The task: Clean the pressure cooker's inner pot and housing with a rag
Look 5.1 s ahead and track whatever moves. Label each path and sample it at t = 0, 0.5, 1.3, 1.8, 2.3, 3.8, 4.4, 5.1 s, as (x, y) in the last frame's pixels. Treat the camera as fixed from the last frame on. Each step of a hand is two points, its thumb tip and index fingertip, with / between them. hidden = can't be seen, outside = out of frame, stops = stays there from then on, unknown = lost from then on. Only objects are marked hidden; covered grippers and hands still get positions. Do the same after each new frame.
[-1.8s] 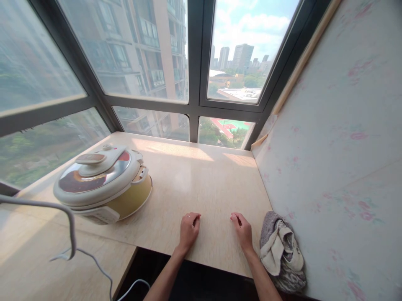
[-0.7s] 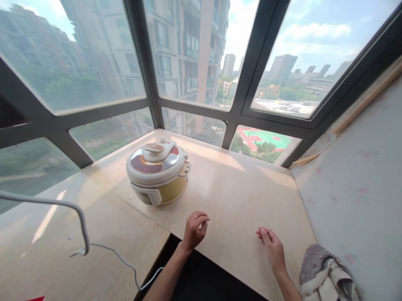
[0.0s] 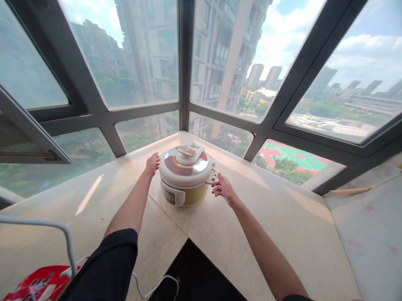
yellow and white pressure cooker housing: (185, 182) (186, 184) (256, 235) (269, 244) (267, 244) (266, 244) (272, 237) (269, 234)
white and maroon cooker lid: (185, 163) (186, 164) (265, 211) (282, 221) (277, 219) (284, 221) (332, 187) (313, 203)
right hand: (216, 172)/(215, 179) (213, 173)/(216, 179) (312, 228)/(309, 236) (337, 245)/(326, 251) (324, 223)/(314, 202) (275, 195)/(286, 193) (343, 168)/(345, 182) unknown

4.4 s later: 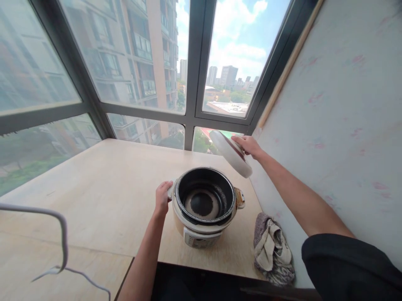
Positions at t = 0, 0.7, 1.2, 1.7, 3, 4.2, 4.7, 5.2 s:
yellow and white pressure cooker housing: (204, 209) (203, 206) (203, 205) (203, 205) (162, 196) (173, 198) stops
white and maroon cooker lid: (231, 153) (230, 168) (230, 175) stops
black metal inner pot: (205, 197) (205, 197) (205, 197) (205, 197) (163, 188) (166, 172) (244, 181) (240, 218)

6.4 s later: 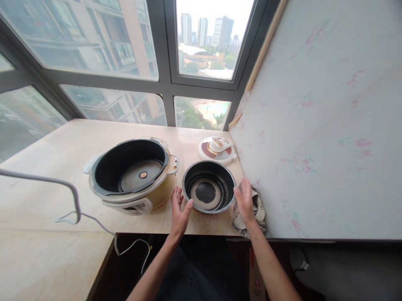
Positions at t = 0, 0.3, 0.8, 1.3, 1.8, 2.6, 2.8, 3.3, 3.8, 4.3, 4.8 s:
gray and cream rag: (252, 214) (246, 210) (246, 212) (258, 199) (205, 186) (193, 188) (196, 181) (227, 180) (207, 223) (201, 212) (236, 210)
left hand: (189, 199)/(177, 186) (194, 196)/(180, 181) (193, 196)/(182, 181) (194, 196)/(187, 182) (180, 189)/(187, 180) (189, 192)/(187, 181) (190, 193)/(187, 183) (191, 192)/(184, 178) (186, 191)/(187, 180) (181, 194)/(183, 181) (191, 193)/(182, 179)
right hand: (236, 188)/(243, 177) (236, 204)/(248, 191) (241, 204)/(246, 193) (257, 191)/(259, 186) (207, 179)/(203, 166) (190, 180)/(185, 169) (198, 174)/(191, 163) (227, 173)/(222, 166) (204, 208)/(192, 197) (196, 197)/(186, 192) (224, 194)/(217, 192)

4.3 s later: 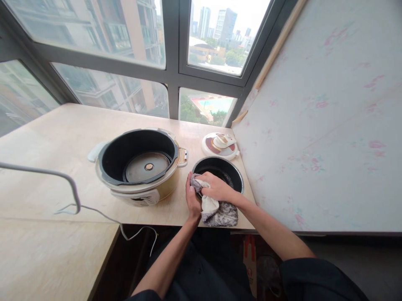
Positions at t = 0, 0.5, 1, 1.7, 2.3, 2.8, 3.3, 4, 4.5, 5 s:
gray and cream rag: (214, 205) (245, 205) (213, 191) (218, 184) (216, 194) (209, 190) (226, 188) (211, 179) (220, 182) (210, 191)
left hand: (190, 187)/(191, 174) (198, 187)/(190, 172) (200, 190)/(195, 171) (198, 189)/(195, 174) (199, 188)/(192, 171) (196, 183)/(195, 172) stops
right hand: (204, 191)/(194, 186) (231, 189)/(223, 187) (205, 178)/(201, 172) (211, 181)/(206, 180) (212, 192)/(206, 187) (204, 190)/(200, 182) (225, 193)/(219, 197) (205, 182)/(207, 183) (222, 183)/(216, 178) (206, 190)/(201, 189)

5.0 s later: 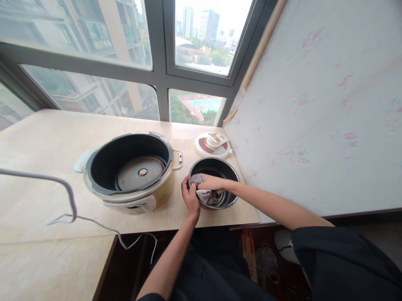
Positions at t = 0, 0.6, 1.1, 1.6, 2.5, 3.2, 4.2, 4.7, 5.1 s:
gray and cream rag: (207, 190) (208, 171) (234, 185) (255, 215) (222, 215) (188, 224) (185, 193) (205, 208) (202, 205)
left hand: (193, 185)/(188, 177) (193, 184)/(189, 176) (192, 183)/(189, 178) (193, 181)/(190, 177) (203, 215)/(202, 196) (189, 219)/(188, 211) (185, 188)/(183, 187) (215, 211)/(205, 205) (206, 205)/(200, 199)
right hand: (203, 190)/(197, 190) (211, 168)/(207, 165) (234, 179)/(227, 179) (261, 207)/(248, 196) (218, 222)/(225, 214) (190, 241)/(187, 215) unknown

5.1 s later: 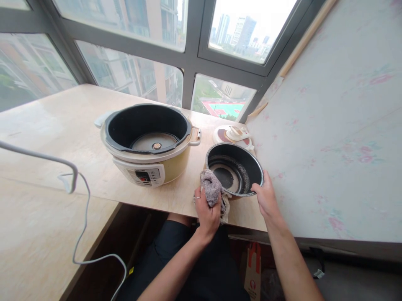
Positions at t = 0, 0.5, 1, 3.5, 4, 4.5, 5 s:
black metal inner pot: (234, 171) (234, 173) (235, 175) (239, 182) (237, 180) (239, 177) (237, 184)
gray and cream rag: (213, 193) (201, 180) (200, 181) (200, 176) (198, 190) (207, 190) (197, 174)
left hand: (218, 194)/(212, 187) (203, 172)/(202, 172) (202, 173)/(201, 173) (200, 169)/(200, 173) (199, 189)/(196, 181) (208, 189)/(207, 181) (198, 168)/(199, 169)
right hand: (252, 186)/(255, 166) (257, 180)/(256, 161) (252, 165)/(242, 151) (254, 175)/(246, 164) (259, 179)/(257, 171) (258, 190)/(257, 169) (257, 180)/(247, 162)

